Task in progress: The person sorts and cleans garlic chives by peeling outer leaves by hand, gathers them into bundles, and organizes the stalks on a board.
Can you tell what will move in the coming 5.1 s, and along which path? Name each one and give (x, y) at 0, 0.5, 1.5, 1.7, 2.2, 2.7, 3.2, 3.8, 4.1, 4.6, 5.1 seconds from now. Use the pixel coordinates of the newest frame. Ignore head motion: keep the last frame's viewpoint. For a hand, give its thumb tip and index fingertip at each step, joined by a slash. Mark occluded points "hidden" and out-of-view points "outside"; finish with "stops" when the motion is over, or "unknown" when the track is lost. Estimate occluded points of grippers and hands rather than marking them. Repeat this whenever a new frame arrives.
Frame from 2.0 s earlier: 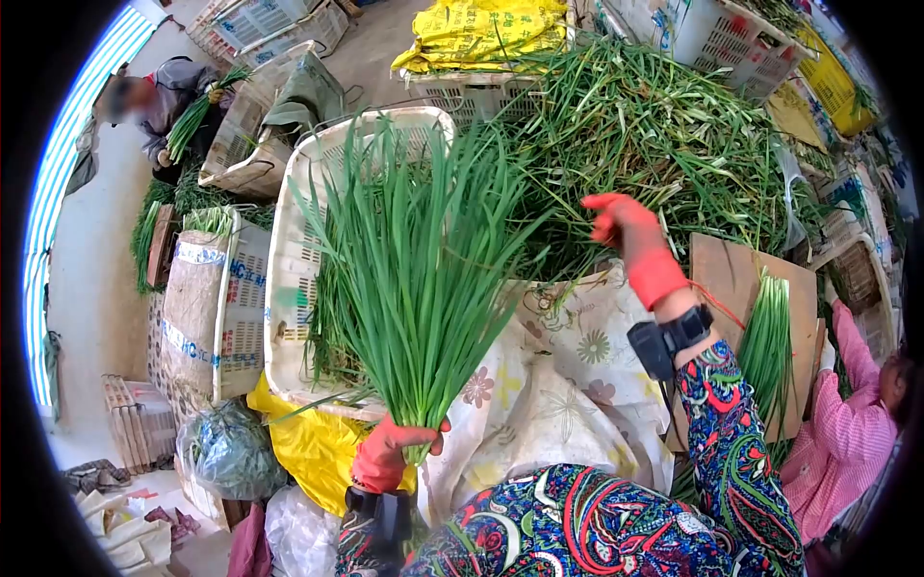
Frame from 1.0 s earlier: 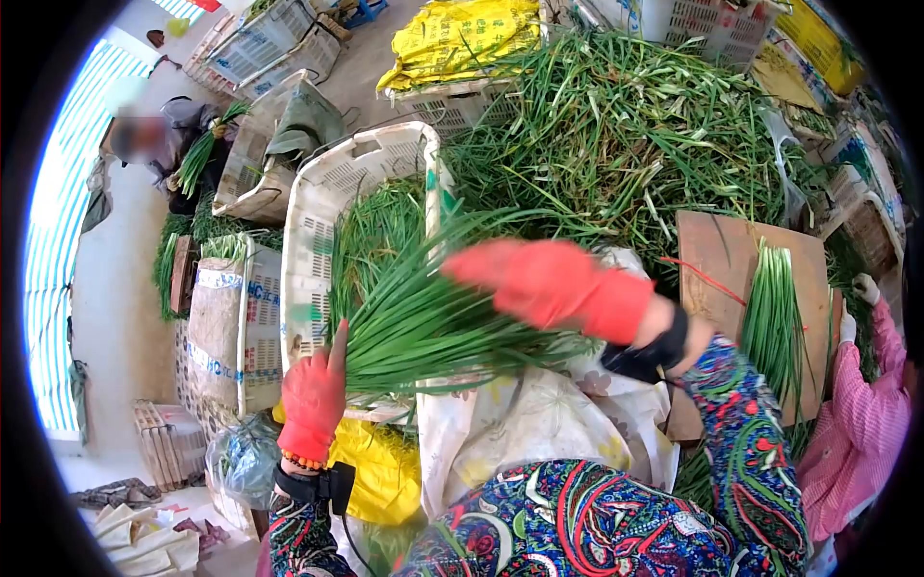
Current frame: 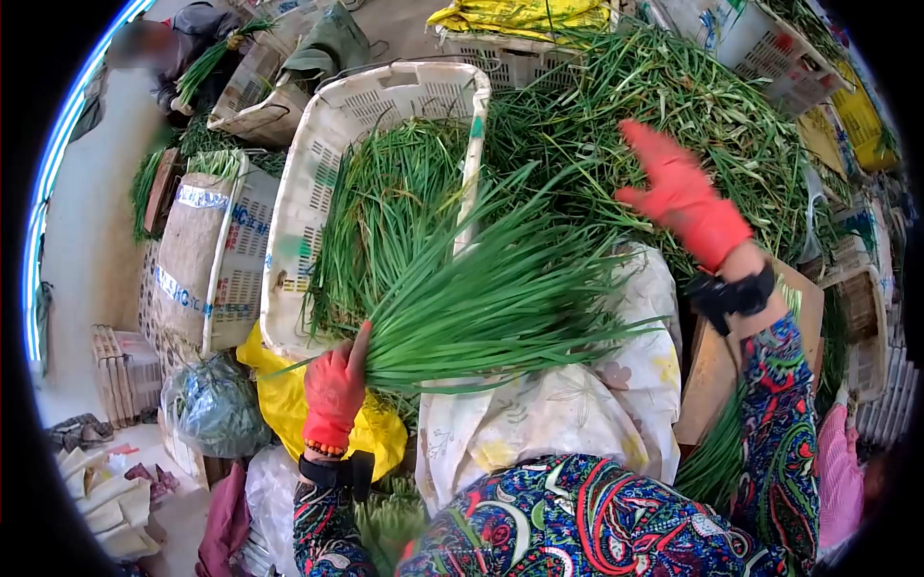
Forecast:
bunch of cleaned garlic chives: (476, 310) (490, 316) (861, 418) (865, 450) (851, 414) (781, 381) (782, 391) (766, 397) (774, 399) (780, 386) (774, 394)
left hand: (351, 361)/(364, 323) (334, 384)/(342, 361) (763, 293)/(803, 282) (758, 326)/(779, 316) (745, 325)/(745, 322) (789, 352)/(797, 345) (792, 356)/(804, 347) (777, 352)/(795, 340) (783, 352)/(803, 344) (792, 358)/(800, 352) (792, 359)/(802, 352)
right hand: (626, 194)/(628, 122) (414, 412)/(353, 334) (832, 451)/(868, 428) (823, 489)/(860, 472) (820, 454)/(853, 445) (768, 356)/(807, 360) (794, 375)/(809, 371) (785, 349)/(786, 350) (791, 355)/(794, 358) (800, 377)/(808, 370) (795, 386)/(787, 389)

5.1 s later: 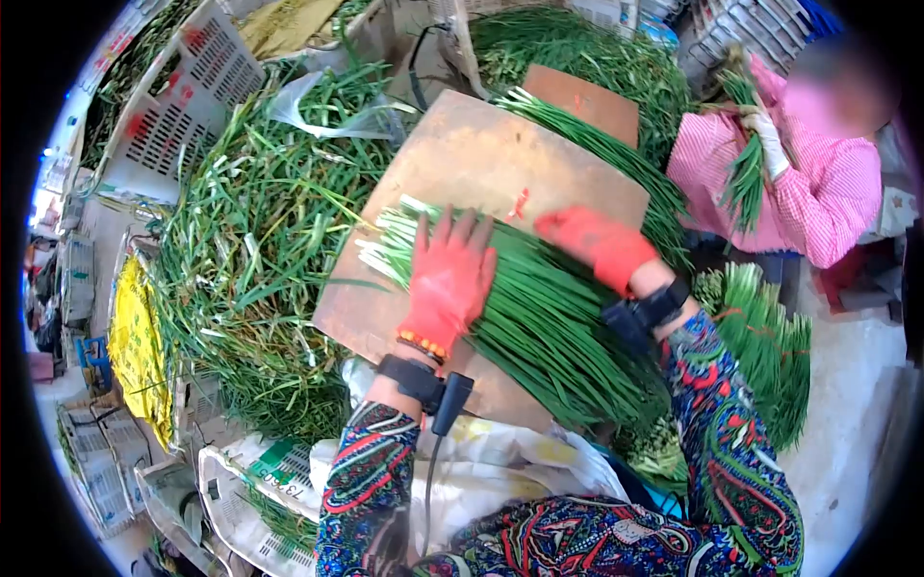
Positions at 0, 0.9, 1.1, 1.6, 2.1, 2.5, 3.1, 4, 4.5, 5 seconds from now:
bunch of cleaned garlic chives: (531, 303) (425, 293) stops
bunch of garlic chives with dirty stem ends: hidden hidden hidden outside (333, 573) outside outside outside outside (327, 570)
right hand: (547, 224)/(552, 224) (232, 490)/(187, 476) outside outside/(314, 569) (351, 539)/(346, 532) (349, 538)/(349, 533) (341, 547)/(339, 542) (311, 532)/(309, 526) stops

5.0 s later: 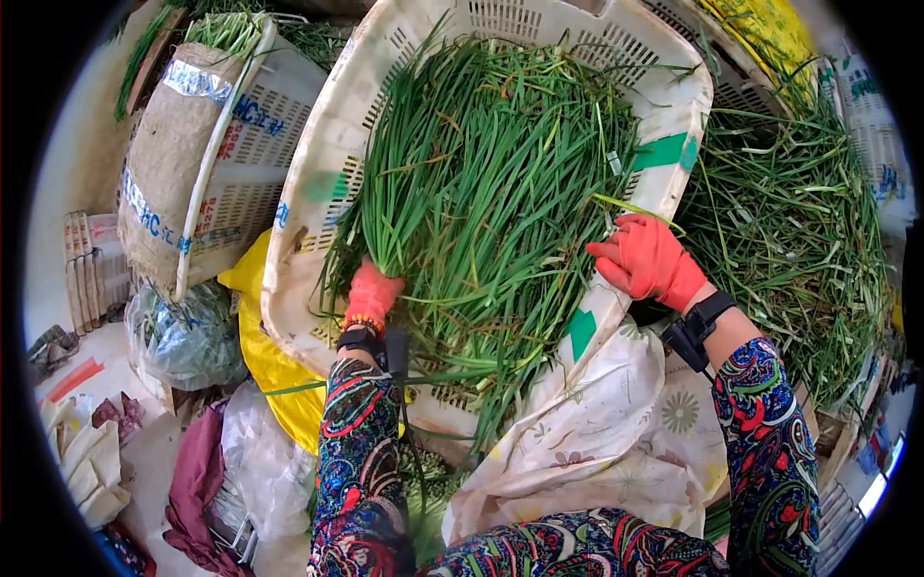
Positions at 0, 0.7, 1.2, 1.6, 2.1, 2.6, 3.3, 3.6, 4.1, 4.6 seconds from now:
bunch of garlic chives with dirty stem ends: (397, 195) (414, 272) (563, 499) (708, 539) (775, 564) hidden outside outside outside (775, 449)
left hand: (402, 280)/(372, 256) (426, 340)/(435, 330) (544, 524)/(521, 464) (566, 461)/(527, 406) (497, 359)/(502, 324) outside/(302, 542) outside/(596, 539) (554, 553)/(566, 540) outside/(634, 550) (741, 366)/(729, 371)
right hand: (602, 264)/(599, 250) (491, 310)/(470, 316) (534, 449)/(510, 440) (700, 513)/(658, 504) (757, 563)/(725, 543) unknown

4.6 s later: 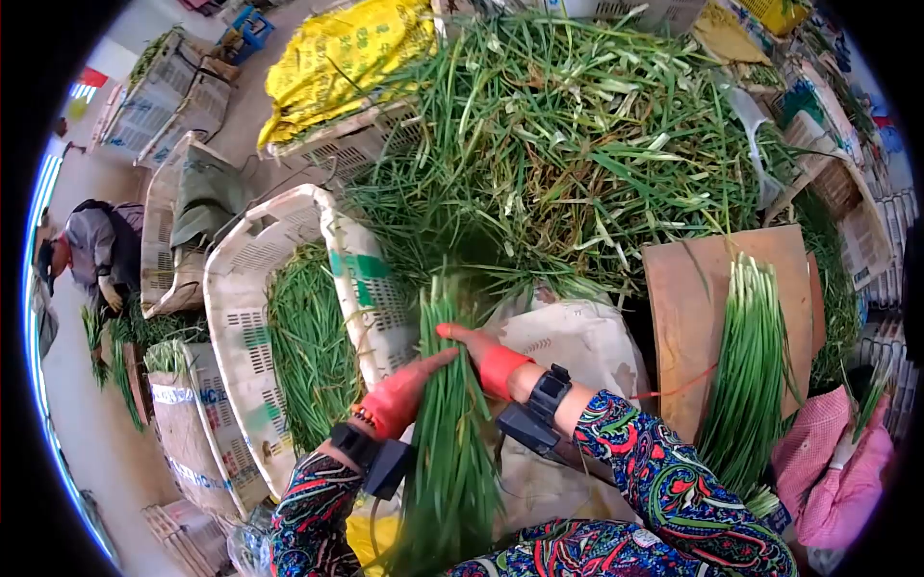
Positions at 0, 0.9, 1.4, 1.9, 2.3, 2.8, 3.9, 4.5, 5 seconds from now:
bunch of garlic chives with dirty stem ends: (450, 418) (430, 359) (405, 472) (419, 445) (420, 445) (415, 448) (418, 453) (393, 483) (402, 474)
single garlic chive stalk: hidden hidden hidden hidden hidden (546, 209) (572, 238) (384, 481) hidden
left hand: (447, 356)/(463, 361) (447, 425)/(427, 368) (403, 566)/(386, 536) (408, 549)/(401, 529) (404, 546)/(399, 524) (404, 546)/(398, 525) (407, 547)/(399, 523) (381, 549)/(409, 536) (412, 559)/(410, 548)
right hand: (443, 323)/(434, 351) (446, 324)/(420, 337) (482, 303)/(464, 305) (537, 256)/(542, 252) (573, 278)/(579, 278) (638, 168)/(614, 155) (852, 271)/(813, 280) (403, 433)/(404, 437) (423, 407)/(415, 403)

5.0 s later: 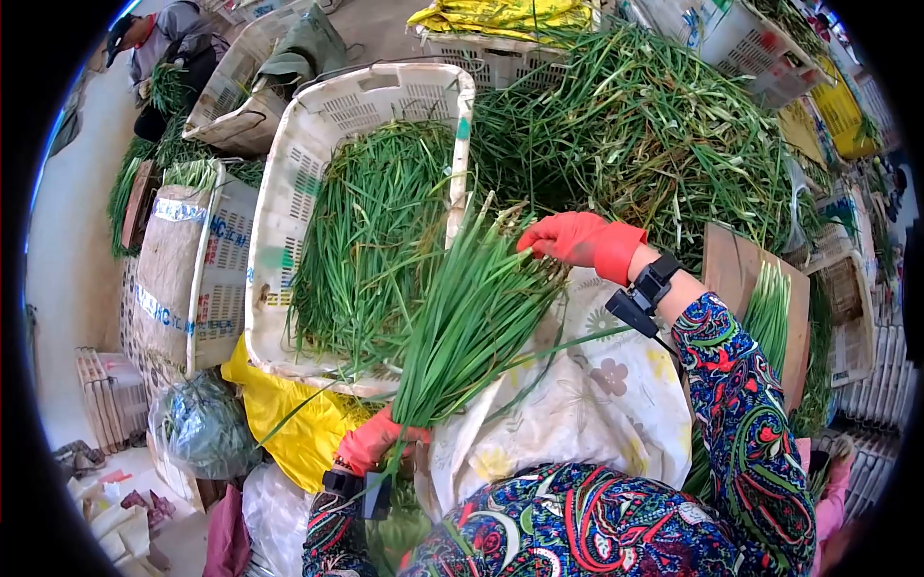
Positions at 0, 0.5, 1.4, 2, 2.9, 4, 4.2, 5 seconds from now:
bunch of garlic chives with dirty stem ends: (465, 325) (470, 323) (471, 318) (479, 317) stops
left hand: (428, 437)/(428, 425) (423, 434)/(426, 422) (428, 432)/(429, 416) (429, 431)/(425, 417) (429, 429)/(427, 416) (424, 429)/(417, 409) stops
right hand: (536, 248)/(522, 247) (535, 244)/(519, 246) (582, 222)/(577, 251) (741, 185)/(717, 187) (684, 290)/(687, 253) (607, 178)/(604, 172) (668, 159)/(664, 136) (589, 243)/(597, 260)

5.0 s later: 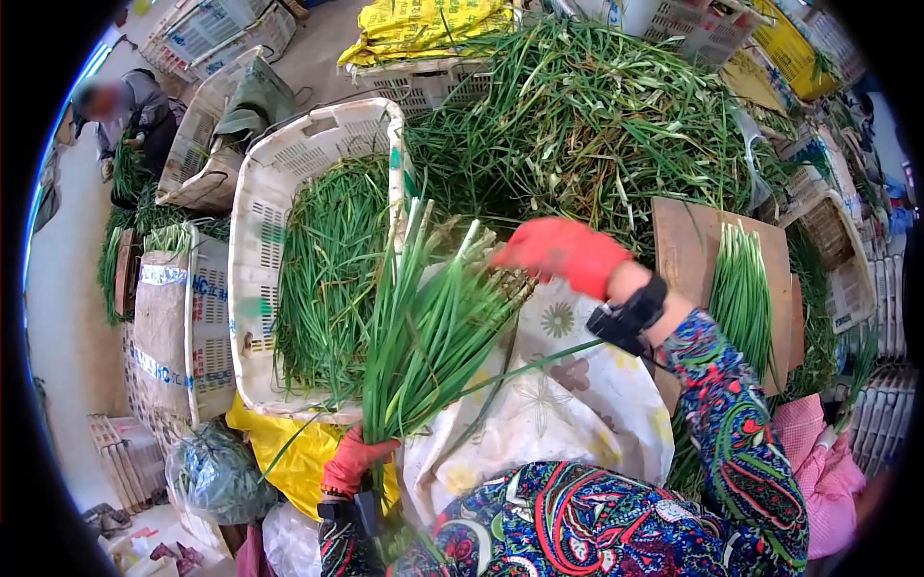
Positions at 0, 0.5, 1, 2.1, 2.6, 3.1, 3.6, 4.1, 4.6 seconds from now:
left hand: (397, 446)/(392, 427) (411, 451)/(407, 440) (412, 453)/(408, 441) (408, 459)/(405, 447) (408, 460)/(406, 453) (409, 458)/(408, 451) (409, 455)/(408, 450) (405, 455)/(405, 449) (403, 454)/(403, 443)
right hand: (503, 247)/(521, 261) (551, 174)/(534, 182) (467, 305)/(464, 291) (570, 209)/(575, 163) (587, 201)/(575, 197) (495, 268)/(504, 281) (609, 138)/(599, 135) (497, 274)/(485, 267) (574, 171)/(592, 131)

